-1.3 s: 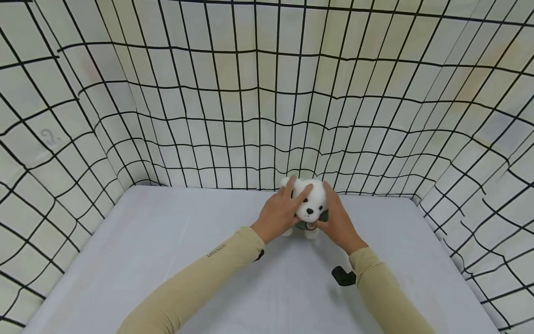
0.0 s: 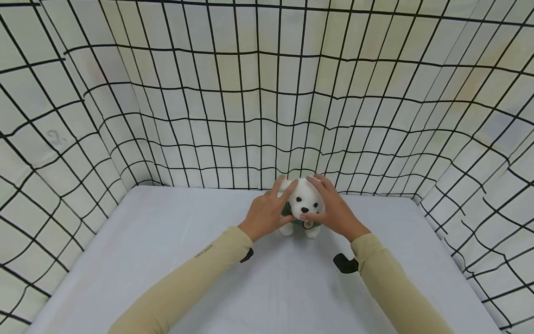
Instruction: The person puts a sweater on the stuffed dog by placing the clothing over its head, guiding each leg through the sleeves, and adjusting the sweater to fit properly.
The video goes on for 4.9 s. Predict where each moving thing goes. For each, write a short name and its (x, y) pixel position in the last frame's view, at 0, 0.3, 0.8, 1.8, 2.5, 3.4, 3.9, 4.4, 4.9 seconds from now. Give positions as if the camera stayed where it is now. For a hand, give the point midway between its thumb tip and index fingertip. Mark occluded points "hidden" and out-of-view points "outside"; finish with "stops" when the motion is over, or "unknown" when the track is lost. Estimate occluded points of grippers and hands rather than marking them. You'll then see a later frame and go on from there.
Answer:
white stuffed dog: (303, 206) (299, 206) (301, 207) (317, 208) (307, 204) (306, 216) stops
small green sweater: (297, 219) (288, 212) (290, 211) (310, 209) (299, 206) (297, 217) (299, 220) stops
left hand: (286, 200) (279, 198) (279, 199) (286, 207) (275, 208) (275, 213) stops
right hand: (293, 196) (284, 200) (291, 200) (322, 203) (312, 200) (311, 217) (314, 223) (314, 209) (305, 199)

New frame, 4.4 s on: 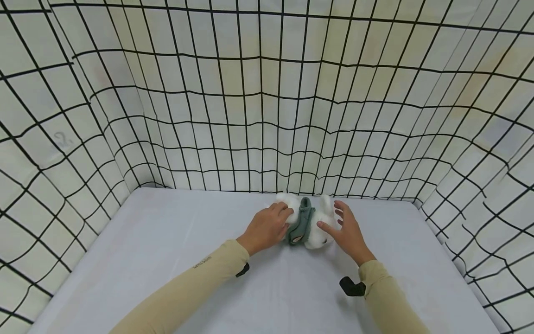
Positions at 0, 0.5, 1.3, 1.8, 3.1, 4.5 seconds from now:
right hand: (315, 211) (306, 201) (295, 202) (291, 207) (291, 213) (294, 213)

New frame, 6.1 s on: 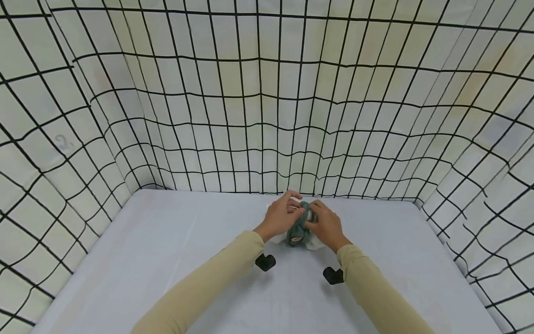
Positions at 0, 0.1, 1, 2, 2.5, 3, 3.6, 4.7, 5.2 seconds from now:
white stuffed dog: (299, 226) (299, 227) (298, 228) (300, 224) (301, 226) (304, 226) (305, 225) (305, 219) (309, 218)
small green sweater: (299, 226) (299, 227) (296, 229) (295, 225) (296, 228) (296, 227) (295, 226) (298, 220) (306, 216)
left hand: (293, 203) (293, 203) (286, 205) (267, 206) (270, 207) (269, 213) (273, 229) (275, 225) (281, 207)
right hand: (294, 215) (294, 215) (288, 217) (295, 204) (295, 208) (308, 216) (314, 225) (314, 219) (323, 210)

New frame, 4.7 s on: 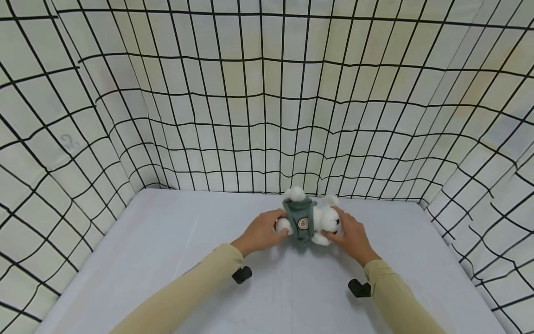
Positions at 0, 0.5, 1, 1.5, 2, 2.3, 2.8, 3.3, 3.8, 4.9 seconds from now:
white stuffed dog: (308, 219) (312, 218) (311, 235) (314, 237) (312, 238) (311, 238) (309, 239) (309, 239) (309, 241) (315, 241)
small green sweater: (300, 220) (308, 216) (313, 232) (319, 233) (318, 233) (318, 232) (317, 233) (317, 232) (314, 233) (315, 239)
left hand: (277, 225) (283, 207) (284, 209) (289, 210) (288, 210) (288, 211) (288, 213) (294, 220) (300, 224) (293, 228)
right hand: (316, 219) (326, 210) (327, 216) (331, 208) (313, 226) (312, 228) (306, 230) (308, 226) (303, 228) (307, 214)

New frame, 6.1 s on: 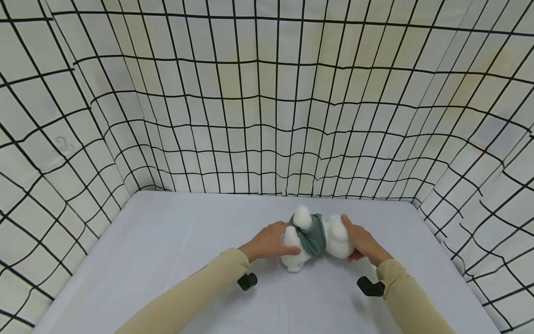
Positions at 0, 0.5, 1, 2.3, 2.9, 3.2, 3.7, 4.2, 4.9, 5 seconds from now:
white stuffed dog: (314, 238) (315, 228) (317, 223) (317, 221) (317, 219) (317, 219) (318, 215) (316, 212) (316, 214) (314, 216)
small green sweater: (311, 237) (307, 223) (309, 219) (306, 217) (307, 216) (306, 216) (309, 212) (307, 206) (307, 210) (304, 214)
left hand: (287, 239) (282, 228) (280, 224) (285, 227) (281, 225) (283, 227) (277, 218) (282, 217) (274, 208) (274, 205)
right hand: (331, 223) (328, 217) (320, 223) (318, 218) (319, 216) (317, 216) (322, 215) (318, 213) stops

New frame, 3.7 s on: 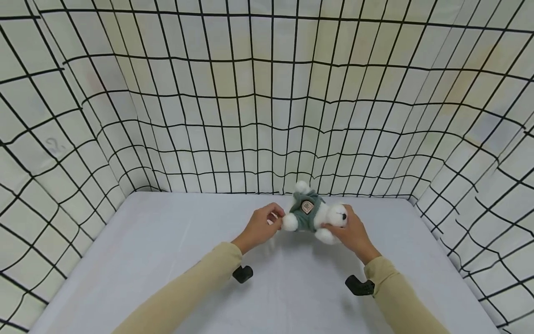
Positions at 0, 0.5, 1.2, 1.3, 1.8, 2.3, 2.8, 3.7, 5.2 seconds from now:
white stuffed dog: (315, 214) (313, 211) (313, 212) (311, 215) (311, 223) (314, 239) (312, 225) (312, 217) (316, 216)
small green sweater: (306, 211) (304, 205) (304, 209) (301, 213) (300, 221) (304, 233) (305, 220) (302, 212) (303, 207)
left hand: (274, 218) (279, 217) (271, 208) (271, 205) (277, 216) (278, 228) (279, 211) (272, 201) (273, 205)
right hand: (319, 214) (315, 211) (317, 214) (315, 215) (313, 220) (311, 237) (311, 230) (311, 224) (316, 214)

